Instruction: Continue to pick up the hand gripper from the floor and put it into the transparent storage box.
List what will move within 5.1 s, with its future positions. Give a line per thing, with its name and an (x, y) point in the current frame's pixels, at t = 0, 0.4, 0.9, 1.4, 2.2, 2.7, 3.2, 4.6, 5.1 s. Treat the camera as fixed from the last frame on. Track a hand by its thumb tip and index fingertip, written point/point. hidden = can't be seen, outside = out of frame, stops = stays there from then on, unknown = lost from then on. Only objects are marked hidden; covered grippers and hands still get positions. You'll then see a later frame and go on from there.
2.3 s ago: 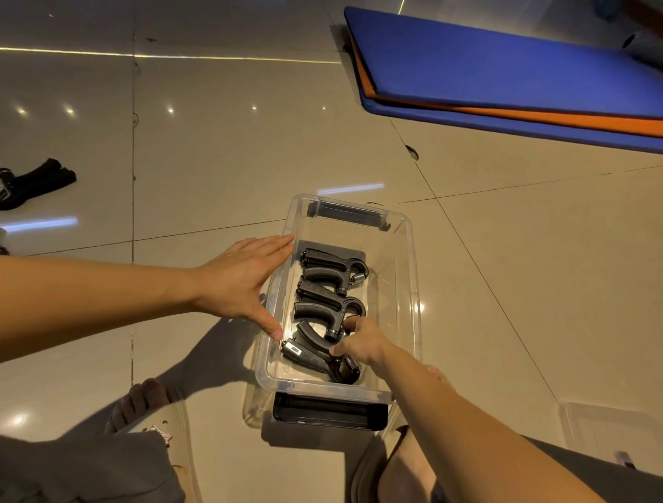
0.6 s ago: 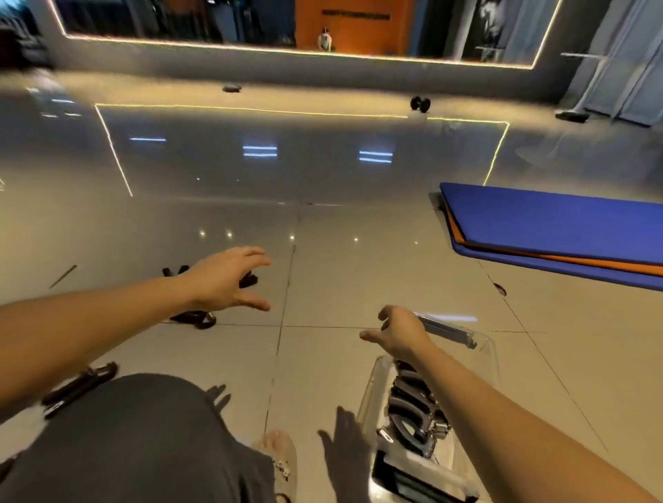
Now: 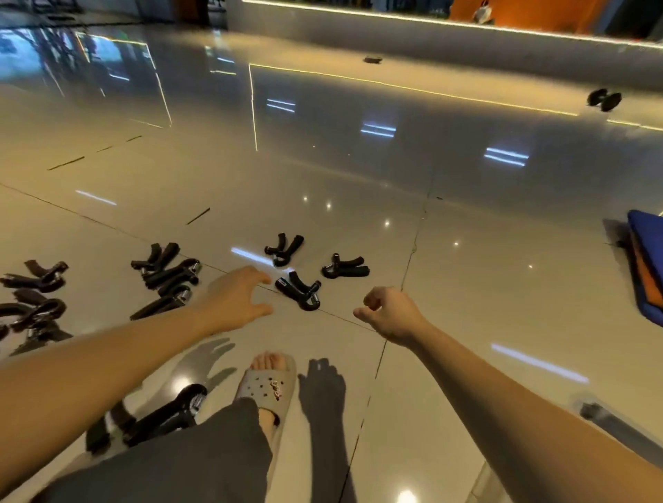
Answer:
black hand gripper: (298, 291) (298, 291) (306, 297) (316, 287) (491, 303) (608, 429) outside outside outside
black hand gripper: (345, 268) (345, 268) (338, 265) (358, 278) (587, 313) outside outside outside outside
left hand: (276, 306)/(271, 278) (298, 292)/(295, 266) (302, 297)/(306, 281) (315, 292)/(312, 278) (485, 322)/(487, 289) (607, 454)/(599, 403) outside outside outside
right hand: (354, 307)/(365, 299) (347, 273)/(355, 266) (344, 272)/(344, 261) (360, 290)/(367, 278) (588, 342)/(601, 316) outside outside outside outside

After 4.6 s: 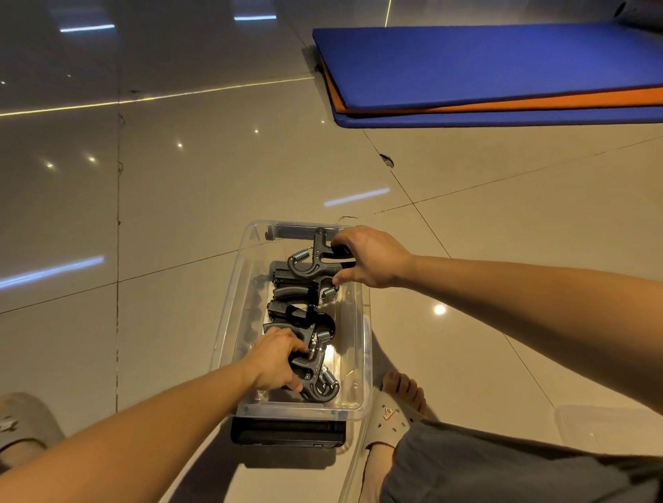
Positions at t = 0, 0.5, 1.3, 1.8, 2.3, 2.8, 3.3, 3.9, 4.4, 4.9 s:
black hand gripper: (309, 365) (293, 372) stops
black hand gripper: (321, 259) (311, 243) (277, 265) (299, 240) (303, 293) (304, 326) (307, 326) (305, 330) (298, 328) (298, 328)
left hand: (306, 386)/(309, 345) (285, 247)/(291, 251) (289, 217)/(292, 218) (302, 265)/(291, 222) (293, 304)/(298, 268) (291, 319)/(303, 295) (297, 332)/(306, 300) (303, 326)/(308, 285) (159, 328)/(149, 276) unknown
right hand: (330, 279)/(334, 245) (314, 264)/(322, 232) (304, 223)/(303, 227) (330, 217)/(328, 223) (350, 247)/(357, 244) (351, 259)/(351, 221) (351, 259)/(352, 222) (348, 261)/(351, 222) (171, 254)/(172, 195) outside

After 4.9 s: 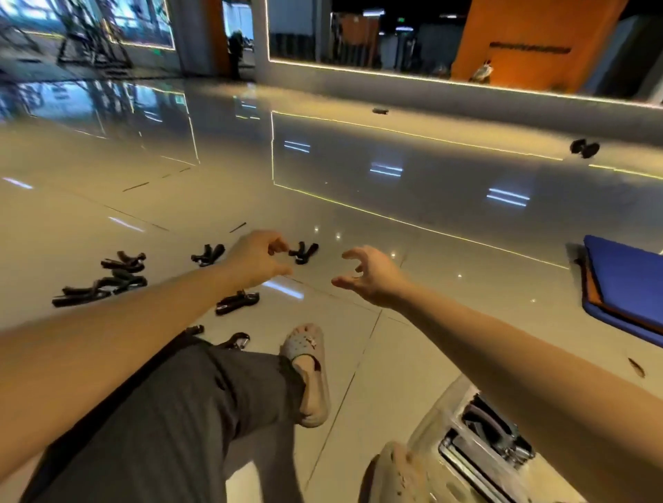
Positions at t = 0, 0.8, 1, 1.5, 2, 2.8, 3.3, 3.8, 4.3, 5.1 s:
black hand gripper: (193, 331) (193, 331) (184, 328) (186, 333) (209, 298) (371, 239) (489, 274) (538, 345) (547, 386) (529, 398)
black hand gripper: (234, 341) (234, 341) (217, 346) (223, 355) (263, 313) (444, 273) (601, 327) (638, 410) (629, 417) (606, 410)
left hand: (294, 270)/(289, 249) (191, 317)/(176, 313) (190, 332)/(171, 330) (197, 338)/(181, 338) (212, 306)/(195, 290) (367, 259)/(359, 222) (480, 293)/(478, 258) (519, 357)/(525, 333) (525, 388)/(541, 372) (505, 395)/(524, 388)
right hand: (331, 280)/(342, 253) (233, 322)/(235, 304) (224, 343)/(222, 329) (223, 359)/(217, 344) (257, 317)/(259, 304) (438, 281)/(443, 263) (596, 333)/(605, 312) (635, 409)/(647, 393) (623, 407)/(640, 404) (602, 396)/(615, 390)

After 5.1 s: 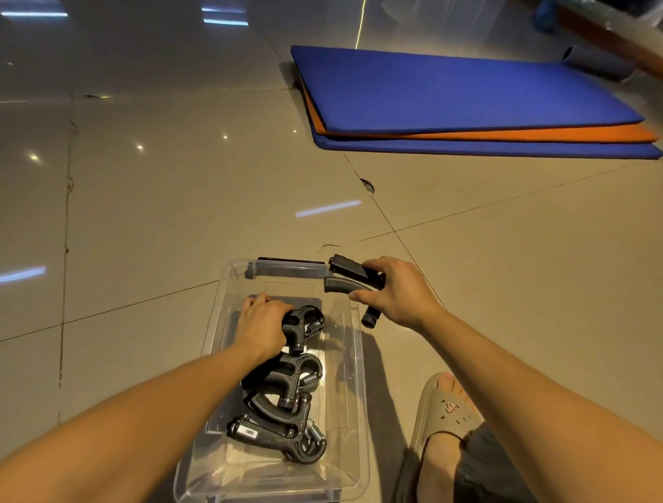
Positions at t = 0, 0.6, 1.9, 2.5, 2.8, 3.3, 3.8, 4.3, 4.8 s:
black hand gripper: (358, 284) (346, 265) (297, 321) (291, 322) stops
left hand: (275, 327)/(291, 300) (310, 253)/(310, 225) (285, 327)/(279, 308) (271, 326)/(266, 303) (257, 316)/(260, 295) outside unknown
right hand: (349, 289)/(358, 266) (336, 276)/(349, 248) (347, 299)/(357, 274) (346, 298)/(355, 271) (341, 296)/(353, 274) (101, 317)/(146, 259) unknown

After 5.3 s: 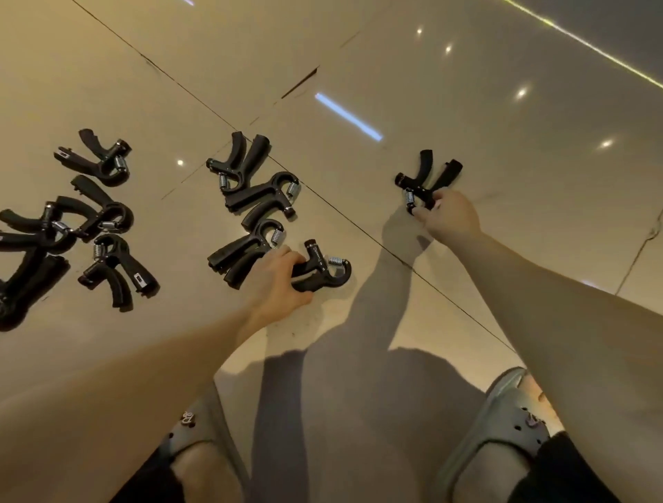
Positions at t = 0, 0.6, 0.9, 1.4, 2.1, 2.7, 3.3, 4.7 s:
black hand gripper: (318, 270) (322, 200) (323, 196) (333, 193) hidden hidden hidden hidden
black hand gripper: (426, 183) (412, 177) (395, 192) (421, 183) outside hidden hidden outside
left hand: (315, 293)/(306, 266) (326, 224)/(307, 200) (326, 221)/(309, 197) (334, 226)/(316, 193) unknown
right hand: (414, 208)/(430, 202) (393, 168)/(433, 158) (386, 190)/(410, 167) (407, 191)/(436, 145) unknown

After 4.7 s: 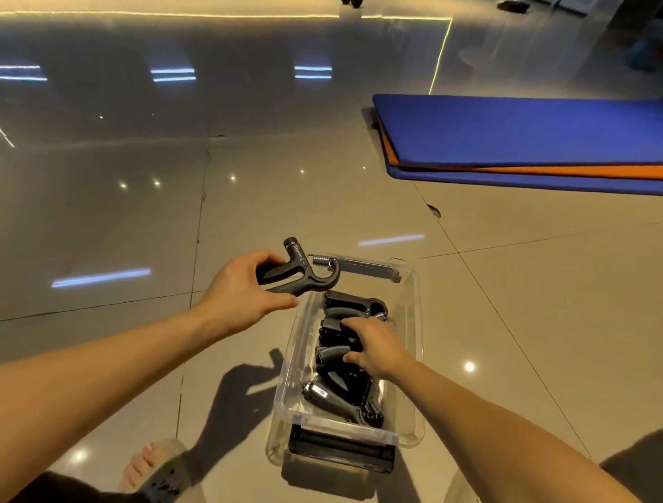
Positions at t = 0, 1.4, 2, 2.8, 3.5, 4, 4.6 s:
black hand gripper: (298, 272) (329, 312) (357, 394) (355, 397) (340, 394) hidden hidden
left hand: (298, 300)/(292, 266) (320, 327)/(321, 299) (347, 402)/(362, 369) (338, 403)/(349, 374) (325, 360)/(335, 334) (5, 378)/(6, 345) outside
right hand: (342, 355)/(343, 317) (404, 281)/(413, 267) (410, 309)/(419, 297) (409, 307)/(415, 297) (404, 301)/(420, 287) (91, 320)/(130, 282) outside

